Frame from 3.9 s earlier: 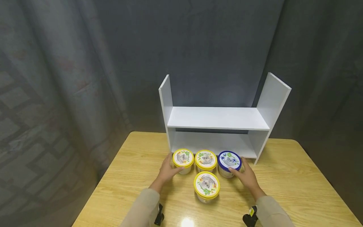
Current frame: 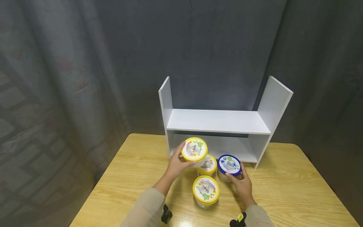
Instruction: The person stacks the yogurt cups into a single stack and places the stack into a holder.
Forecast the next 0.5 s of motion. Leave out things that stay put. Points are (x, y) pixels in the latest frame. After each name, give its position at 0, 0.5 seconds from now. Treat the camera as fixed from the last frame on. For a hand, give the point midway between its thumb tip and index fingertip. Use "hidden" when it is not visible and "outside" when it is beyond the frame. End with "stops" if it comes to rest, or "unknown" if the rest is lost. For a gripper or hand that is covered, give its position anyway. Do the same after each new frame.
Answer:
yogurt cup with yellow lid: (195, 151) (207, 152)
left hand: (192, 152) (204, 152)

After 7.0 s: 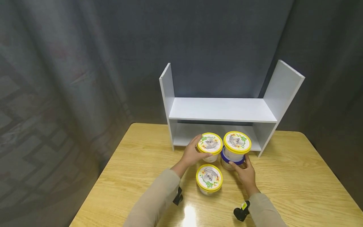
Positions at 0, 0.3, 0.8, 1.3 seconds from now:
yogurt cup with yellow lid: (210, 146) (212, 143) (217, 138) (221, 134)
left hand: (209, 145) (211, 141) (215, 135) (220, 130)

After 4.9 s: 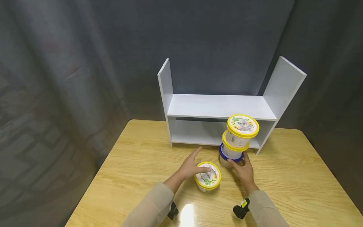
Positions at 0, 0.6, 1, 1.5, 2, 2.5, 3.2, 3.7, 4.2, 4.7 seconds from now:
yogurt cup with yellow lid: (208, 177) (207, 177) (208, 177) (208, 177) (208, 177) (207, 176) (206, 170) (207, 158) (211, 147) (220, 133)
left hand: (208, 159) (207, 172) (207, 174) (207, 176) (207, 176) (206, 175) (206, 168) (207, 155) (209, 143) (218, 129)

